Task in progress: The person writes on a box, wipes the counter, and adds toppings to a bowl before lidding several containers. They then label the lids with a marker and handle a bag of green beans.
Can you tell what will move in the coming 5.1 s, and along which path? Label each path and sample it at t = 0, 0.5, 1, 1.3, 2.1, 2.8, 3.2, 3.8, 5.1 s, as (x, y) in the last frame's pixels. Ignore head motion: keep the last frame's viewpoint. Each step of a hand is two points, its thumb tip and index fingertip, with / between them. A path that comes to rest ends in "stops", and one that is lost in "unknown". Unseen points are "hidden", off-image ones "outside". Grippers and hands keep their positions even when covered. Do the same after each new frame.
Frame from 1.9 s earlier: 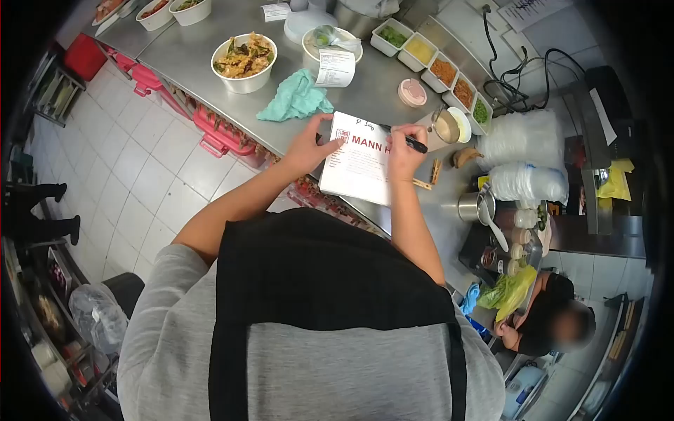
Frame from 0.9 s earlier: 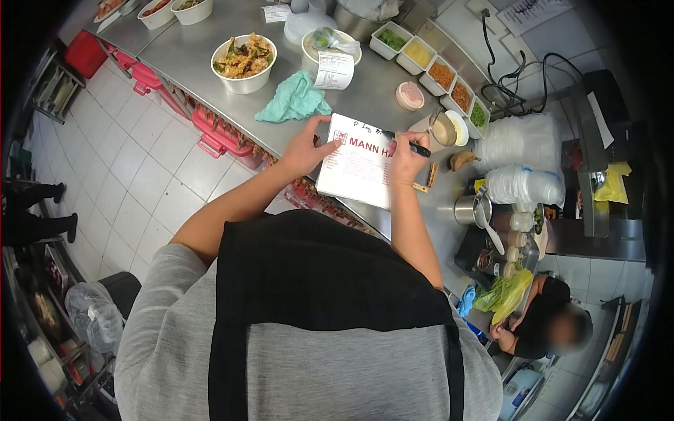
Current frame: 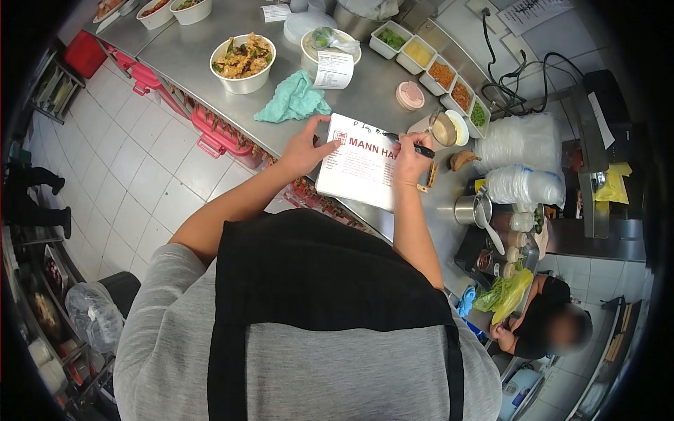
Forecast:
white MANN HANN takeout box: (357, 162) (362, 159) (362, 159) (362, 159) (368, 165) (356, 159) (264, 148) (204, 46) (209, 33)
black marker: (417, 147) (416, 150) (390, 160) (417, 219) hidden hidden hidden hidden hidden
teal cleaning cloth: (294, 100) (294, 100) (294, 100) (294, 100) (294, 100) (294, 100) (294, 100) (294, 100) (342, 140)
paper bowl of red glazed chicken: (155, 12) (155, 12) (155, 12) (155, 12) (155, 12) (155, 12) (155, 12) (155, 12) (140, 30)
left hand: (339, 146)/(327, 123) (335, 133)/(332, 109) (366, 159)/(376, 141) (379, 212)/(383, 202) (381, 159)/(384, 179) (349, 166)/(338, 136) (233, 168)/(218, 140) (173, 31)/(178, 23) (123, 34)/(125, 38)
right hand: (405, 135)/(412, 144) (405, 138)/(413, 144) (366, 161)/(380, 158) (422, 229)/(437, 226) (602, 208)/(602, 207) (397, 180)/(402, 160) (315, 156)/(320, 109) (206, 31)/(219, 8) (324, 129)/(346, 121)

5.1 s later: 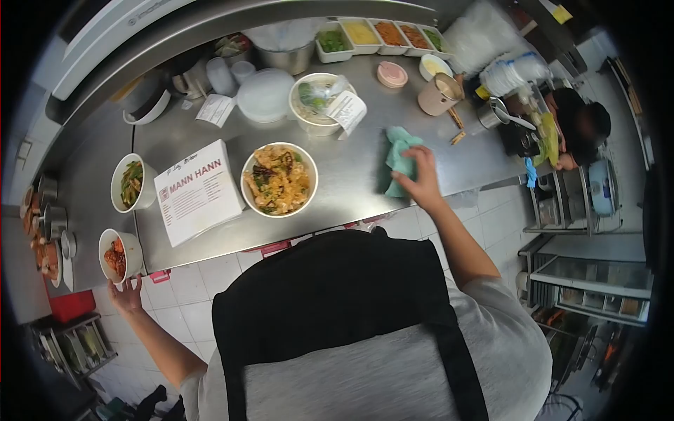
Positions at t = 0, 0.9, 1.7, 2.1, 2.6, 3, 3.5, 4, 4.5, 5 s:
teal cleaning cloth: (400, 160) (474, 158) (455, 119) (462, 134) (418, 116) (412, 163) stops
paper bowl of red glazed chicken: (119, 256) (179, 279) (480, 144) (481, 140) (485, 175) (437, 131) (393, 54) (376, 37) (369, 36) (381, 32)
small metal spoon: hidden hidden hidden hidden hidden hidden (404, 24) (404, 34) (416, 18) (410, 14)
left hand: (110, 276)/(112, 274) (150, 325)/(151, 282) (481, 148)/(474, 143) (489, 156)/(466, 142) (493, 172)/(481, 165) (441, 135)/(429, 124) (386, 45)/(370, 53) (372, 25)/(352, 37) (365, 24)/(341, 35) (375, 20)/(362, 29)
right hand: (399, 171)/(406, 151) (506, 142)/(498, 143) (497, 112)/(481, 106) (518, 159)/(516, 136) (475, 119)/(465, 122) (426, 50)/(423, 47) (404, 23)/(405, 24) (413, 30)/(408, 33) (437, 15)/(430, 14) (436, 10)/(428, 9)

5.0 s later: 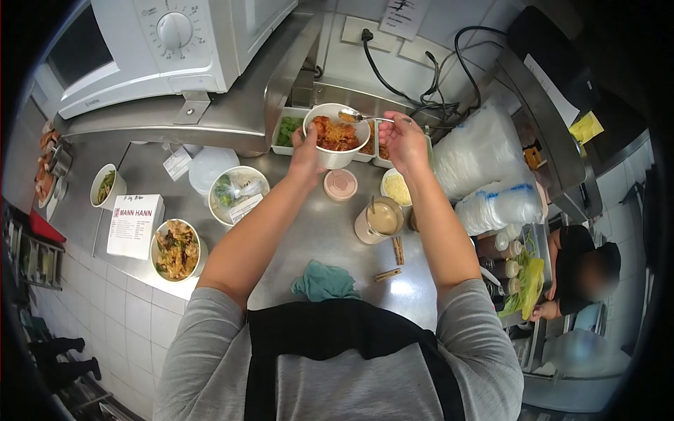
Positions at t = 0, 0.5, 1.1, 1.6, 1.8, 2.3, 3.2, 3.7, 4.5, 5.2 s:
teal cleaning cloth: (324, 282) (324, 282) (316, 284) (350, 333) (346, 344) (279, 332) stops
paper bowl of red glazed chicken: (336, 134) (329, 208) (254, 270) (259, 272) stops
small metal spoon: (360, 118) (364, 145) hidden hidden hidden hidden hidden hidden hidden hidden
clear round plastic lid: hidden hidden hidden hidden hidden hidden (195, 140) (278, 327) (322, 344) (215, 264)
clear round plastic lid: hidden hidden hidden hidden hidden hidden (177, 149) (258, 344) (313, 368) (323, 258)
clear round plastic lid: hidden hidden hidden hidden hidden hidden (177, 149) (258, 344) (313, 368) (323, 258)
left hand: (311, 123)/(308, 128) (289, 204)/(295, 202) (238, 295)/(219, 277) (345, 351)/(350, 345) (342, 360)/(350, 355) (183, 167)/(184, 165) (159, 149)/(157, 147) (249, 334)/(253, 322) (301, 346)/(296, 344) (173, 320)/(151, 314)
right hand: (398, 115)/(387, 114) (370, 143)/(371, 138) (327, 304)/(320, 292) (357, 318)/(344, 309) (350, 326)/(335, 316) (331, 300)/(337, 285) (317, 298)/(324, 284) (275, 333)/(269, 316) (317, 325)/(316, 321) (359, 234)/(352, 222)

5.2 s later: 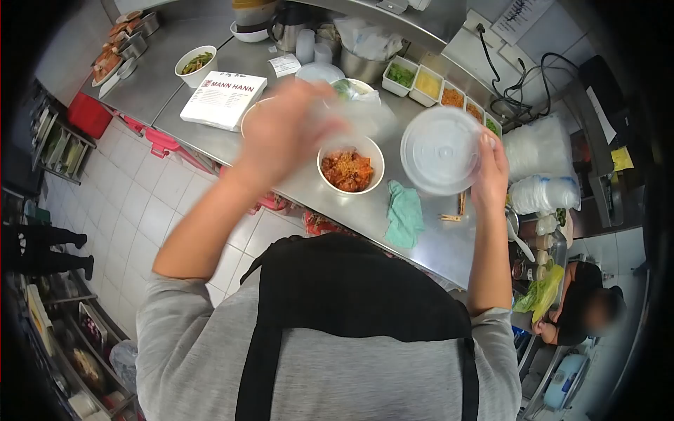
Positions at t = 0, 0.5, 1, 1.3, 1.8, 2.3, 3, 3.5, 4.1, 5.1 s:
paper bowl of red glazed chicken: (351, 165) (351, 165) (351, 165) (351, 165) (351, 165) (351, 165) (351, 165) (351, 165) (351, 165) (403, 184)
clear round plastic lid: (358, 118) (231, 83) stops
clear round plastic lid: (442, 151) (353, 154) (355, 164) (365, 170) (365, 172) (364, 171) (362, 168) (363, 168) (369, 173) (404, 181)
clear round plastic lid: (442, 151) (351, 149) (355, 161) (366, 167) (370, 170) (374, 170) (372, 168) (376, 169) (325, 120) (336, 159)
left hand: (336, 121)/(330, 97) (227, 102)/(243, 78) (362, 181)/(360, 136) (352, 160)/(361, 137) (356, 160)/(369, 142) (384, 206)/(386, 196) (380, 210)/(388, 200) (383, 191)/(380, 184) (288, 124)/(287, 119) (398, 205)/(420, 153)
right hand: (479, 136)/(473, 129) (357, 186)/(347, 173) (384, 153)/(383, 144) (392, 156)/(387, 145) (403, 175)/(399, 171) (389, 208)/(382, 204) (385, 202)/(380, 201) (383, 198)/(378, 199) (407, 202)/(408, 190) (400, 177)/(424, 153)

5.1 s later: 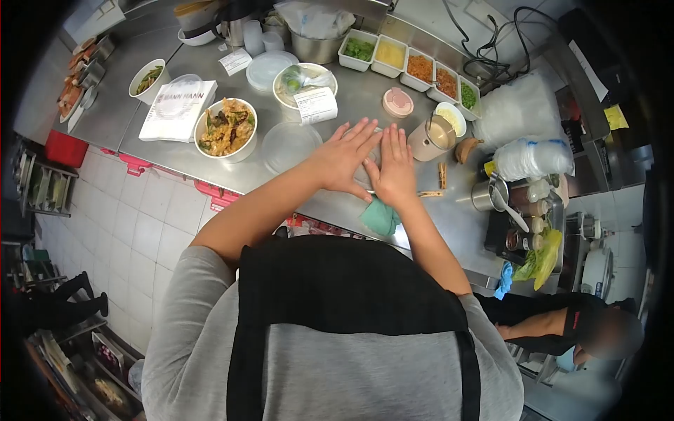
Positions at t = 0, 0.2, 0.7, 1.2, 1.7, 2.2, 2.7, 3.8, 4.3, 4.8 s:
paper bowl of red glazed chicken: (369, 168) (370, 163) (387, 131) stops
paper bowl of green beans: (148, 80) (148, 80) (148, 80) (148, 80) (148, 80) (148, 80) (148, 80) (148, 80) (153, 82) (124, 98)
clear round plastic lid: (181, 94) (181, 94) (181, 94) (181, 94) (181, 94) (181, 94) (181, 94) (181, 94) (226, 71) (358, 198)
clear round plastic lid: (369, 165) (370, 160) (383, 131) stops
clear round plastic lid: (291, 148) (291, 148) (291, 148) (226, 153) (223, 124) (233, 132) (234, 135) (234, 127) stops
left hand: (366, 192)/(381, 132) (365, 194)/(378, 130) (278, 216)/(283, 188) (223, 208)/(203, 186) (208, 133)/(182, 129) (206, 148)/(198, 131) (208, 136)/(209, 116) (145, 109)/(140, 111) (135, 92)/(134, 101) (100, 114)/(104, 116)
right hand: (365, 160)/(389, 131) (366, 158)/(388, 130) (344, 171)/(352, 139) (232, 132)/(230, 112) (226, 95)/(224, 96) (236, 105)/(230, 101) (236, 109)/(231, 101) (254, 44)/(256, 43) (222, 37)/(220, 31) (364, 173)/(354, 167)

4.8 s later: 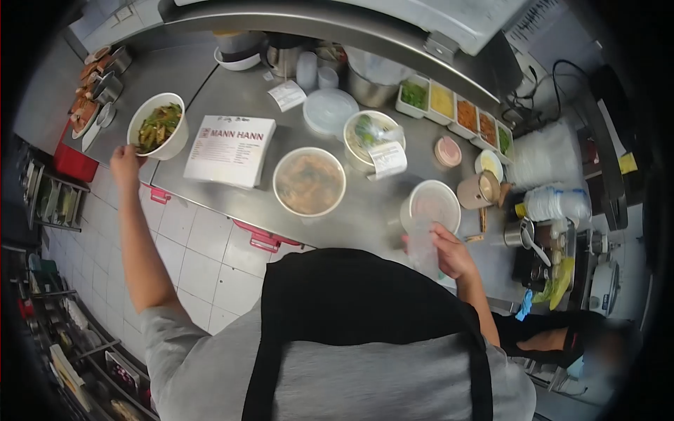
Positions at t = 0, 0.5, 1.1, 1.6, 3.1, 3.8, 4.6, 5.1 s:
paper bowl of green beans: (158, 126) (384, 245) (405, 231) stops
clear round plastic lid: (422, 249) (426, 239) (408, 236) (412, 242) (404, 226) stops
small clear plastic container: (106, 115) (106, 115) (106, 115) (106, 115) (106, 115) (106, 115) (150, 118) (222, 130)
left hand: (131, 144)/(135, 146) (359, 233)/(352, 233) (422, 270)/(425, 223) (420, 277)/(420, 221) (296, 229)/(322, 220) (107, 136)/(104, 135) (123, 101)/(120, 102) (186, 150)/(197, 131)
right hand: (438, 234)/(426, 226) (450, 228)/(447, 220) (428, 221)/(426, 212) (433, 233)/(431, 219) (308, 243)/(310, 236) (202, 146)/(202, 146) (222, 199)/(230, 199) (352, 373)/(358, 372)

